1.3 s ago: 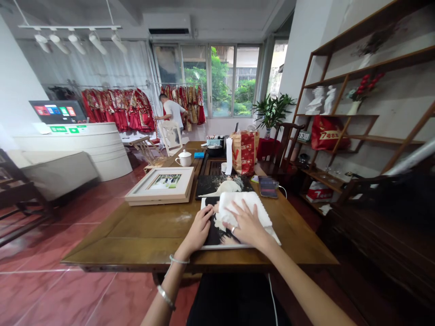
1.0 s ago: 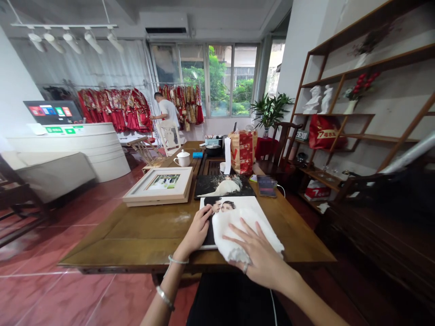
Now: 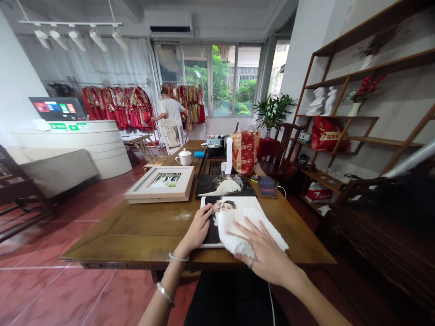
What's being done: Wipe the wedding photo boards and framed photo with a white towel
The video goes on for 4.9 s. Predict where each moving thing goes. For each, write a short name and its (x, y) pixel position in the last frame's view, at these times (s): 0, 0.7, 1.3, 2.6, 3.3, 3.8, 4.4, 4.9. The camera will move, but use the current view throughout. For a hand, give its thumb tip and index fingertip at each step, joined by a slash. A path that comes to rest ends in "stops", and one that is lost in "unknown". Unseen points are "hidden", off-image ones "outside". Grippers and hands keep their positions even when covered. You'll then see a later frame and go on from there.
white towel: (250, 233) (246, 217) (250, 200) (239, 215) (249, 198) (240, 239) (234, 197) (244, 197)
right hand: (233, 257)/(228, 234) (227, 235)/(225, 215) (238, 213)/(234, 199) (228, 234)/(218, 213) (235, 208)/(232, 197) (237, 269)/(216, 239) (217, 202)/(221, 198) (229, 200)/(231, 194)

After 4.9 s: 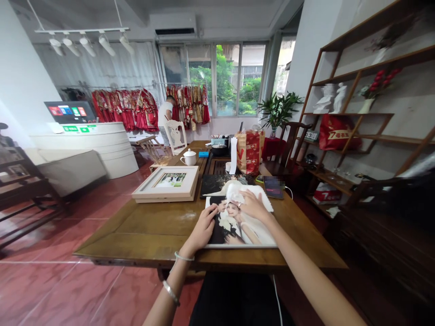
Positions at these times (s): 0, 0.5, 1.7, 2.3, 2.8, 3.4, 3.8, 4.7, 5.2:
white towel: (249, 197) (244, 227) (252, 238) (242, 200) (262, 219) (233, 203) (255, 236) (264, 240) (293, 233)
white wedding photo board with wooden stand: (241, 221) (241, 221) (241, 221) (241, 221) (241, 221) (241, 221) (241, 221) (238, 224) (221, 219)
left hand: (213, 220)/(221, 208) (214, 220)/(221, 209) (212, 221)/(220, 209) (213, 220)/(221, 209) (213, 220)/(221, 209) (213, 220)/(212, 204) (214, 219)/(214, 206) (209, 213)/(198, 205) (191, 198)/(179, 194)
right hand: (234, 201)/(236, 194) (231, 253)/(222, 227) (244, 263)/(229, 238) (228, 215)/(225, 202) (252, 237)/(243, 219) (218, 220)/(215, 204) (252, 257)/(238, 234) (269, 260)/(252, 240) (249, 249)/(247, 217)

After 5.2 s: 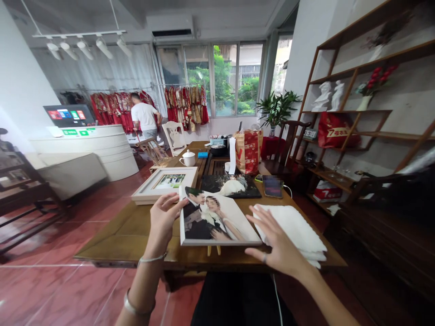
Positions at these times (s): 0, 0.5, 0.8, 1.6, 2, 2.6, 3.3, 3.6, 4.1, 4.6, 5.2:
white towel: (291, 232) (291, 232) (291, 232) (290, 231) (328, 208) (297, 213) (267, 217) (269, 217) (268, 216) (248, 209) (256, 219)
white wedding photo board with wooden stand: (219, 219) (210, 200) (240, 194) (225, 213) (221, 218) (232, 221) (232, 224) stops
left hand: (189, 199)/(177, 195) (176, 181)/(178, 182) (200, 210)/(205, 208) (193, 212)/(198, 212) (194, 214)/(198, 216) (209, 212)/(208, 215) (209, 218)/(198, 226) (210, 219)/(203, 222) (219, 224)/(218, 210) (216, 222)/(215, 208) (217, 222)/(214, 208)
right hand: (247, 248)/(245, 216) (230, 224)/(222, 206) (250, 205)/(254, 193) (283, 247)/(272, 216) (328, 215)/(331, 203) unknown

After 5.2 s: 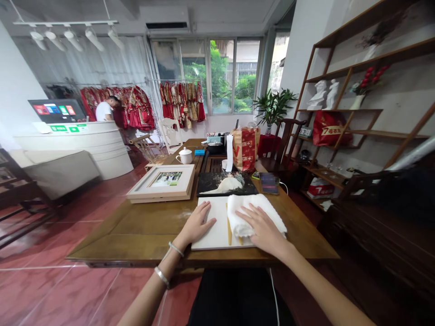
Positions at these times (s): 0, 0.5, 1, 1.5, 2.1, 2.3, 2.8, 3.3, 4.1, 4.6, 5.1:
white towel: (255, 216) (252, 205) (262, 232) (247, 202) (248, 238) (241, 214) (241, 217) (234, 214) (244, 215) (224, 199) (245, 201)
left hand: (215, 219)/(212, 205) (215, 220)/(213, 205) (215, 219)/(213, 205) (215, 220)/(214, 205) (214, 220)/(213, 204) (214, 220)/(213, 205) (209, 214)/(213, 205) (206, 215)/(212, 205) (213, 219)/(213, 205) stops
right hand: (257, 235)/(236, 213) (251, 221)/(235, 204) (264, 255)/(239, 227) (243, 215)/(229, 198) (254, 267)/(223, 236) (239, 234)/(221, 214) (238, 239)/(219, 217) (228, 233)/(217, 213) (240, 231)/(228, 214) (216, 207)/(211, 198) (233, 206)/(230, 196)

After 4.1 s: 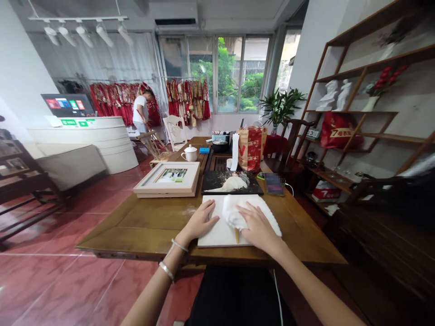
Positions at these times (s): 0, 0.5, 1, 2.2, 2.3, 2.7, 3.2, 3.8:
white towel: (250, 215) (229, 197) (250, 200) (259, 222) (266, 235) (256, 205) (270, 232) (248, 199)
right hand: (245, 231)/(233, 213) (221, 206)/(216, 196) (239, 205)/(235, 195) (259, 244)/(235, 218) (269, 259)/(238, 229) (256, 220)/(239, 202) (274, 254)/(245, 226) (241, 209)/(232, 196)

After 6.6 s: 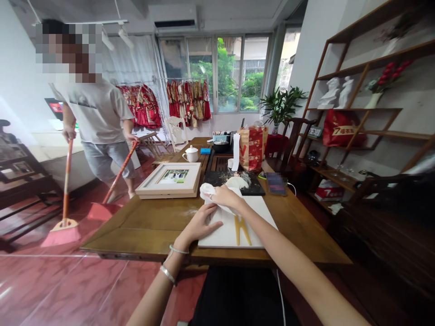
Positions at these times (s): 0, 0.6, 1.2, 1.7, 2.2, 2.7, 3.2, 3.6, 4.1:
white towel: hidden (255, 202) (247, 230) (238, 202) (249, 223) (255, 200) (272, 241) (253, 199) (253, 239)
left hand: (222, 223)/(221, 208) (220, 221)/(221, 208) (214, 215)/(219, 206) stops

